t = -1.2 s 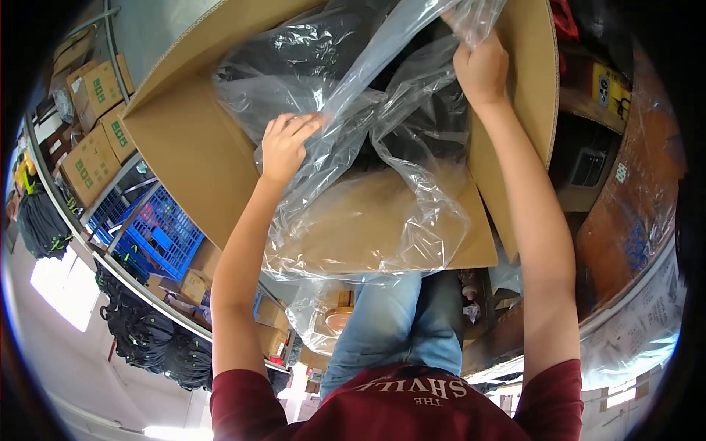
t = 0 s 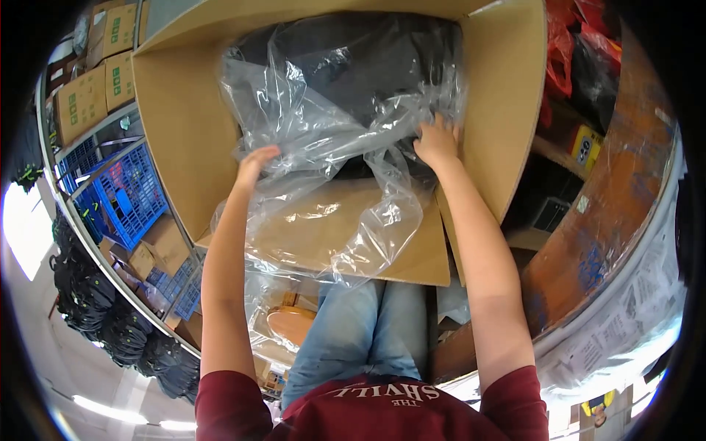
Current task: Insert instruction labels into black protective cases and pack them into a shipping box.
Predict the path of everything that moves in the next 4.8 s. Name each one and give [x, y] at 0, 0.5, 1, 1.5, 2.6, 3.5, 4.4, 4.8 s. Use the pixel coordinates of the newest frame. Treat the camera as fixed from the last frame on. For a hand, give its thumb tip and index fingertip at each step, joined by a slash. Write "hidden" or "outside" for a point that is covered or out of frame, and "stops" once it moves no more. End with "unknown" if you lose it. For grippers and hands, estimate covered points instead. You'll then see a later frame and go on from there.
large cardboard shipping box: [342, 121] [342, 121] [342, 121] [336, 120] [314, 122] [345, 115] [361, 125] [344, 141]
clear plastic liner bag: [344, 138] [336, 147] [337, 115] [375, 114] stops
left hand: [271, 156]/[275, 154] [247, 216]/[244, 221] [210, 94]/[205, 92] [197, 174]/[172, 171] [196, 182]/[196, 181] [307, 142]/[290, 128] [393, 26]/outside [403, 269]/[408, 246]
right hand: [418, 142]/[421, 127] [392, 228]/[406, 230] [436, 108]/[466, 92] [492, 183]/[516, 158] outside [513, 109]/[551, 90] [472, 125]/[473, 104] [473, 122]/[468, 98]

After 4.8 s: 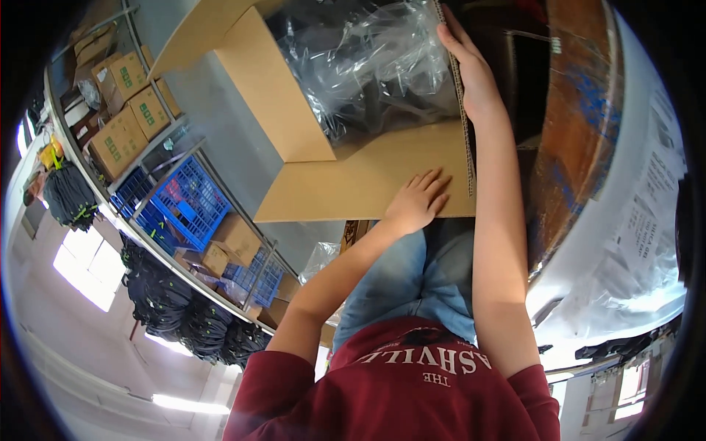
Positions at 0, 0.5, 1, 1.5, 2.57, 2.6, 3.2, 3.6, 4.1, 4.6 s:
large cardboard shipping box: [347, 88] [332, 86] [324, 86] [331, 90] [336, 56] [333, 55] [347, 59] [349, 51] [357, 51] [352, 55]
left hand: [445, 200]/[446, 176] [380, 188]/[376, 181] [321, 212]/[299, 199] [326, 204]/[302, 185] [288, 43]/[247, 29] [271, 26]/[225, 10] [325, 61]/[315, 47] [343, 48]/[313, 34] [348, 50]/[307, 31] [372, 77]/[348, 58]
right hand: [439, 26]/[436, 12] [355, 63]/[363, 35] [317, 97]/[356, 54] [324, 91]/[356, 50] [399, 109]/[409, 76] [398, 110]/[409, 77] [392, 100]/[401, 72] [398, 127]/[406, 104] [413, 112]/[421, 82] [392, 71]/[397, 41]

